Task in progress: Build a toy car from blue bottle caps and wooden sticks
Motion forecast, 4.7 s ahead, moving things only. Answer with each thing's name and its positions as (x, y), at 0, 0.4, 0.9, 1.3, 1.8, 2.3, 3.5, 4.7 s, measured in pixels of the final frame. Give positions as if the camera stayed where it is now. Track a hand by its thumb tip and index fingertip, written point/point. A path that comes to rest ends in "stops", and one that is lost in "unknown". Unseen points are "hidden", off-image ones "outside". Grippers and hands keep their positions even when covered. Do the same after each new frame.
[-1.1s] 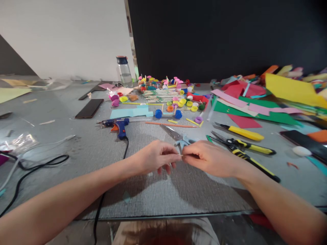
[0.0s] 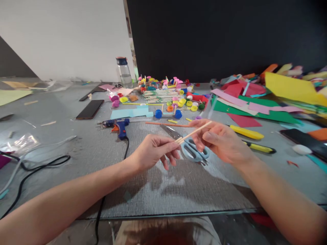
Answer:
long wooden stick: (194, 132) (198, 133) (195, 131) (193, 133) (189, 136) (185, 139) (188, 138) (185, 135)
left hand: (183, 145)/(181, 153) (185, 147)/(185, 157) (187, 149)/(186, 158) (186, 150)/(188, 161) (184, 154)/(186, 160) (185, 154)/(187, 164) (186, 157)/(191, 164) (188, 156)/(187, 164)
right hand: (198, 135)/(192, 134) (182, 143)/(182, 145) (180, 143)/(183, 147) (181, 144)/(186, 150) (177, 145)/(184, 152) (177, 146)/(181, 153) (177, 147)/(182, 153) (179, 150)/(184, 156)

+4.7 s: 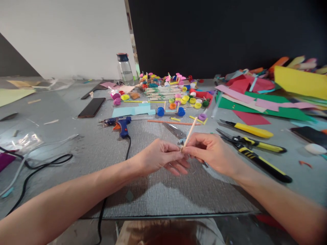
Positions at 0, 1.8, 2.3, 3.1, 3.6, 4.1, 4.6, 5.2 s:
long wooden stick: (190, 133) (190, 128) (192, 129) (199, 137) (200, 138) stops
short wooden stick pieces: hidden (183, 145) (184, 148) (188, 154) stops
yellow and black pliers: (249, 147) (253, 150) (256, 148) (224, 163) stops
left hand: (193, 156)/(191, 164) (189, 150)/(191, 156) (192, 154)/(193, 161) (197, 164)/(196, 172) (197, 165)/(196, 173) (197, 165)/(196, 174) stops
right hand: (182, 149)/(188, 156) (256, 159)/(259, 147) (265, 160)/(259, 142) (233, 179)/(216, 153) (234, 181)/(216, 152) (234, 181)/(217, 154) (233, 181)/(216, 154) (231, 179)/(216, 153)

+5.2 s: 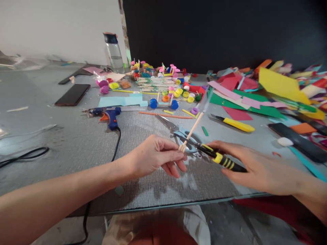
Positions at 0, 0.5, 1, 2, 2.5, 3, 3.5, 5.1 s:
long wooden stick: (192, 131) (192, 131) (192, 130) (191, 130) (192, 131) (196, 131) (205, 147) hidden
short wooden stick pieces: (181, 148) (181, 148) (181, 147) (180, 147) (181, 149) (181, 147) hidden (177, 138)
yellow and black pliers: (212, 154) (212, 154) (211, 154) (208, 152) (206, 154) (232, 142) (229, 134) (229, 134)
left hand: (188, 157)/(186, 165) (187, 156)/(186, 164) (188, 156)/(186, 164) (186, 155)/(184, 164) (187, 157)/(184, 165) (188, 155)/(182, 165) (177, 157)/(176, 165) (175, 143)/(169, 157)
right hand: (219, 169)/(206, 145) (219, 168)/(207, 145) (218, 168)/(206, 146) (218, 168)/(203, 148) (216, 168)/(203, 152) (231, 154)/(228, 137) (229, 156)/(217, 145) (196, 122)/(194, 126)

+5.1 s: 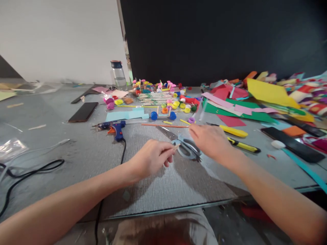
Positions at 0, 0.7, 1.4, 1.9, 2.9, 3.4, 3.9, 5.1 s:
short wooden stick pieces: (177, 146) (184, 155) (185, 156) (184, 159) (186, 162) (188, 163) (187, 167) (182, 155)
yellow and black pliers: (238, 144) (230, 145) (242, 146) (213, 163) (215, 167) (216, 162) (216, 169) (224, 146)
left hand: (175, 151)/(171, 164) (184, 159)/(191, 164) (183, 159)/(189, 164) (183, 162)/(188, 173) (185, 165)/(184, 176) (188, 166)/(187, 179) (187, 170)/(187, 182) (184, 160)/(186, 168)
right hand: (193, 131)/(192, 134) (229, 148)/(230, 139) (239, 156)/(232, 138) (219, 172)/(206, 149) (220, 174)/(208, 153) (219, 172)/(209, 152) (222, 175)/(210, 158) (221, 152)/(222, 143)

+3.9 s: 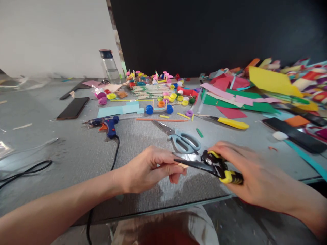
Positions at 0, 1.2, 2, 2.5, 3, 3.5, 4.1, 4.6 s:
short wooden stick pieces: (183, 165) (178, 152) (165, 144) (160, 147) (158, 148) stops
yellow and black pliers: (215, 165) (223, 139) (233, 141) stops
light blue scissors: (178, 137) (178, 137) hidden hidden (173, 133) (178, 126) stops
left hand: (183, 168)/(182, 181) (179, 157)/(182, 165) (170, 153)/(165, 156) (162, 153)/(159, 160) (149, 145)/(150, 148) (154, 149)/(154, 148) (153, 152)/(151, 154) (153, 146)/(154, 145)
right hand: (221, 171)/(208, 154) (220, 146)/(221, 136) (166, 146)/(167, 150) (165, 146)/(163, 146) (186, 137)/(184, 139) (181, 129)/(181, 131) (164, 148)/(167, 151) (163, 147)/(166, 150)

